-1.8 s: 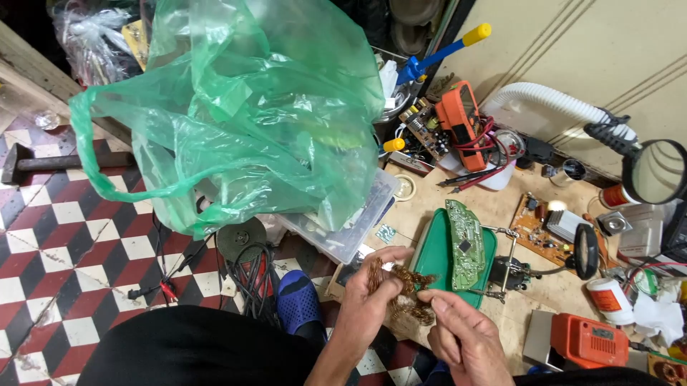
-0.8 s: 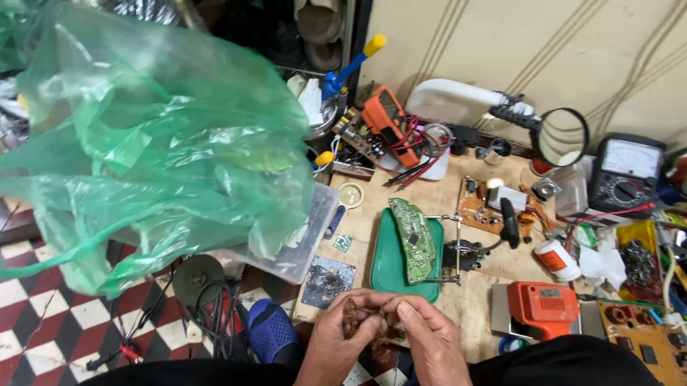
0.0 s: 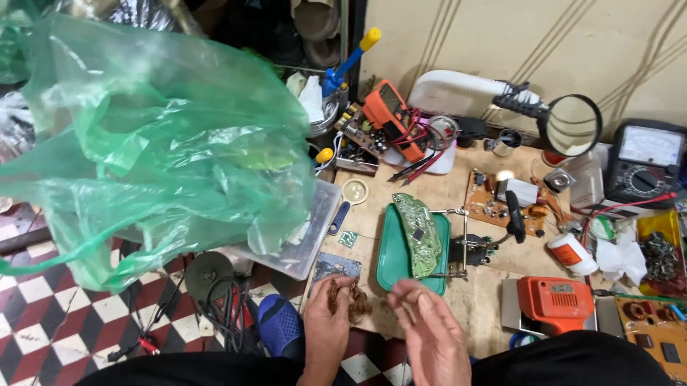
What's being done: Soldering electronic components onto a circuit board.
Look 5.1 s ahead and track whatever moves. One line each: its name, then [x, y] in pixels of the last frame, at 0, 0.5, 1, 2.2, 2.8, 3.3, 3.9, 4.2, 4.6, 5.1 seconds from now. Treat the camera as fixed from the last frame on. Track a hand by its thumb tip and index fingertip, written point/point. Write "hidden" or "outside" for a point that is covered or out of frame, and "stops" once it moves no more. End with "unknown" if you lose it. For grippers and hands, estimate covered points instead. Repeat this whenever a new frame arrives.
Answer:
tangled copper wire bundle: [350, 299] [348, 304] [395, 341] hidden [437, 357] [439, 341] [436, 334] [434, 336] [429, 332] [423, 329]
left hand: [341, 290]/[353, 279] [342, 291]/[348, 282] [386, 327]/[397, 322] [456, 295]/[456, 304] [409, 245]/[406, 237] [429, 254]/[429, 259] [427, 250]/[428, 255] [427, 245]/[427, 247] [407, 245]/[404, 243] [416, 249]/[411, 246]
right hand: [424, 303]/[409, 297] [461, 298]/[450, 291] [540, 346]/[521, 334] [468, 331]/[468, 334] [445, 252]/[441, 249] [439, 257]/[433, 264] [433, 259]/[429, 263] [448, 258]/[446, 256] [438, 247]/[435, 247] [439, 247]/[436, 248]

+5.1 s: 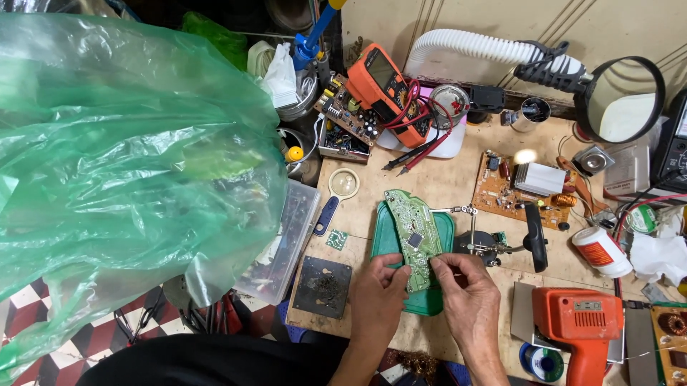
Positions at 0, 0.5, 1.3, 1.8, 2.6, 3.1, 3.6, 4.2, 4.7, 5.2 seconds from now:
left hand: [407, 266]/[404, 259] [408, 267]/[405, 260] [407, 267]/[406, 260] [408, 267]/[406, 261] [408, 267]/[406, 261] [408, 269]/[406, 261] [407, 269]/[403, 258] [406, 254]/[408, 238] [405, 252]/[403, 245] [396, 243]/[393, 242]
right hand: [436, 262]/[433, 262] [435, 262]/[432, 261] [430, 261]/[427, 262] [428, 258]/[425, 259] [423, 258]/[420, 258] [424, 255]/[422, 257] [421, 253]/[420, 253] [423, 256]/[425, 251] [416, 256]/[420, 255] [417, 256]/[418, 257]

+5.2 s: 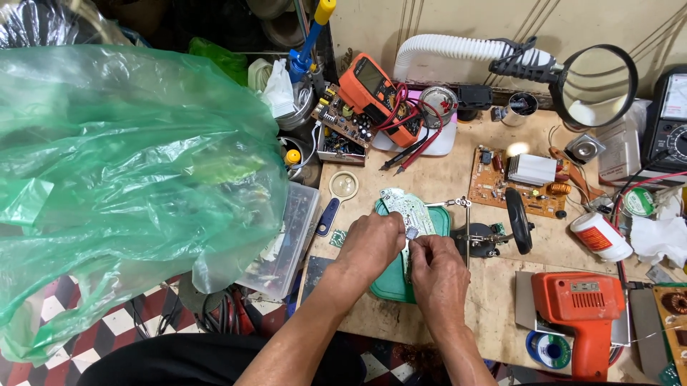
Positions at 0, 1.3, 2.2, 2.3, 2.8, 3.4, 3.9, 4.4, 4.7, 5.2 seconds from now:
tangled copper wire bundle: [413, 356] [418, 363] hidden hidden hidden outside [431, 354] hidden hidden hidden
left hand: [395, 235]/[392, 234] [398, 245]/[402, 229] [397, 243]/[395, 244] [398, 244]/[395, 240] [397, 243]/[396, 242] [400, 242]/[396, 241] [382, 261]/[379, 260] [332, 281]/[337, 283] [342, 282]/[333, 269] [394, 248]/[386, 241]
right hand: [415, 245]/[417, 247] [418, 252]/[419, 249] [416, 248]/[417, 248] [416, 249]/[417, 247] [416, 336]/[423, 322] [439, 327]/[427, 325] [424, 279]/[419, 284] [414, 251]/[415, 261] [398, 276]/[413, 257] [413, 275]/[413, 255]

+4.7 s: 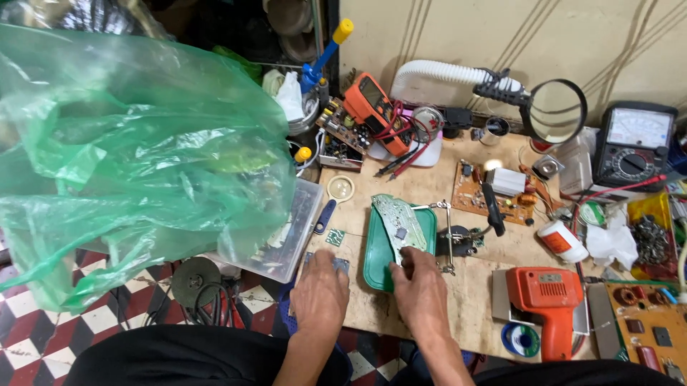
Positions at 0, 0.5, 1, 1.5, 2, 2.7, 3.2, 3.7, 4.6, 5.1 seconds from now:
tangled copper wire bundle: hidden hidden hidden [398, 314] [404, 321] [402, 328] [401, 328] [401, 320] [416, 327] [414, 323]
curved green circuit board: [400, 227] [401, 227] [402, 227] [410, 243] [412, 246] stops
left hand: [340, 272]/[332, 259] [388, 241]/[380, 235] [397, 246]/[396, 249] [404, 264]/[405, 265] [417, 265]/[406, 267] [414, 267]/[405, 264] [412, 272]/[404, 265] [413, 274]/[412, 273] stops
right hand: [392, 266]/[404, 250] [404, 266]/[404, 249] [410, 265]/[407, 250] [415, 285]/[416, 267] [417, 291]/[411, 284] [409, 299]/[400, 288] [409, 296]/[400, 290] [407, 298]/[401, 290] [415, 304]/[405, 298] [414, 303]/[407, 299]

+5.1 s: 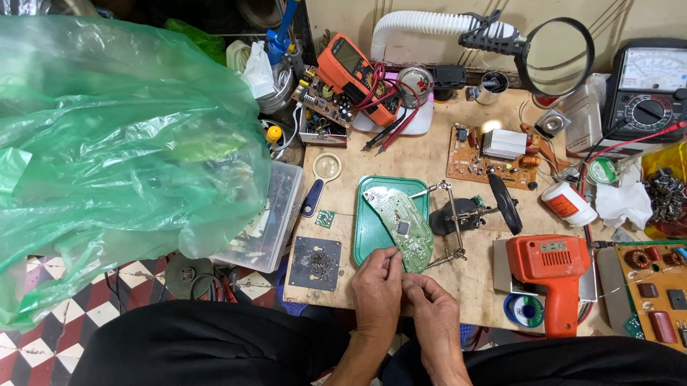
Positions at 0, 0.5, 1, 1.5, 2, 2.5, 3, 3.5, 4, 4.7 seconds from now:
orange soldering gun: [551, 267] [551, 267] [548, 265] [659, 341] [597, 318] [588, 316] [585, 320] [474, 311] [465, 304] [461, 298]
right hand: [405, 283]/[397, 280] [447, 286]/[444, 276] [539, 293]/[576, 286] [586, 349]/[605, 361] [548, 314]/[536, 339] [542, 312]/[533, 321] [537, 314]/[523, 338] [428, 317]/[480, 288] [422, 312]/[475, 284] [417, 304]/[458, 273]

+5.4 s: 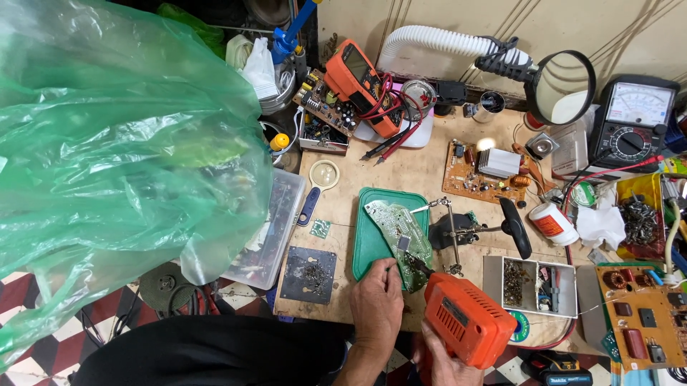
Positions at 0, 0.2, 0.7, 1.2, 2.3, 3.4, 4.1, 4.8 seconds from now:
right hand: [424, 324]/[464, 294] [423, 323]/[463, 291] [424, 323]/[457, 299] [426, 323]/[465, 294] [424, 321]/[453, 301] [423, 320]/[453, 295] [422, 319]/[448, 297] [422, 319]/[446, 300]

